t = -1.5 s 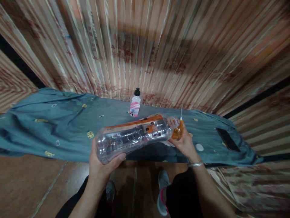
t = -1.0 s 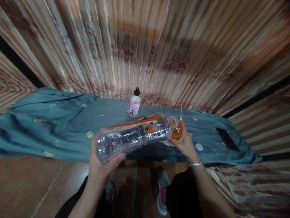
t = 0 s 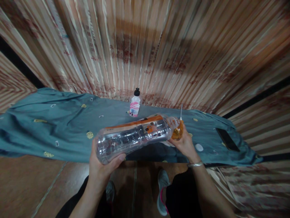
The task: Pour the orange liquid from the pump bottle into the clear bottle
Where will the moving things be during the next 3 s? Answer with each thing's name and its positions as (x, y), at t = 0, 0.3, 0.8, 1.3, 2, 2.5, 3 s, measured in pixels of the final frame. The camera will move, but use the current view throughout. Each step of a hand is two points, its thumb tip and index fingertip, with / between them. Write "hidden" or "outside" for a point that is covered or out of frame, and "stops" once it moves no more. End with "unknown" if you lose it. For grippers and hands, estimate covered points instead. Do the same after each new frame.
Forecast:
left hand: (125, 150)/(109, 134) (126, 150)/(110, 132) (124, 149)/(109, 135) (125, 147)/(112, 136) (126, 147)/(110, 134) (126, 147)/(115, 137) (128, 147)/(115, 133)

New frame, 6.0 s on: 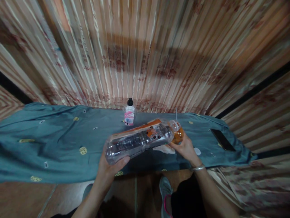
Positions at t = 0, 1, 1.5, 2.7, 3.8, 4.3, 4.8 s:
large clear bottle with orange label: (141, 139) (141, 140) (139, 141) (133, 142) (131, 138) stops
small pump bottle of orange liquid: (178, 135) (180, 135) (179, 136) (175, 137) (171, 135) (171, 136) (173, 136)
left hand: (129, 153)/(121, 136) (129, 151)/(123, 137) (123, 154)/(119, 142) (115, 153)/(115, 141) (117, 148)/(112, 133) stops

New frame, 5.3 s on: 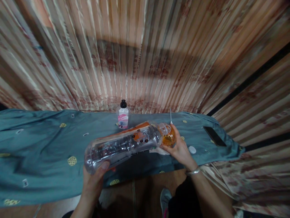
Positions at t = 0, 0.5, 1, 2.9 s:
left hand: (109, 158)/(104, 141) (107, 160)/(105, 147) (106, 159)/(102, 142) (103, 161)/(97, 143)
right hand: (160, 145)/(171, 124) (159, 145)/(166, 126) stops

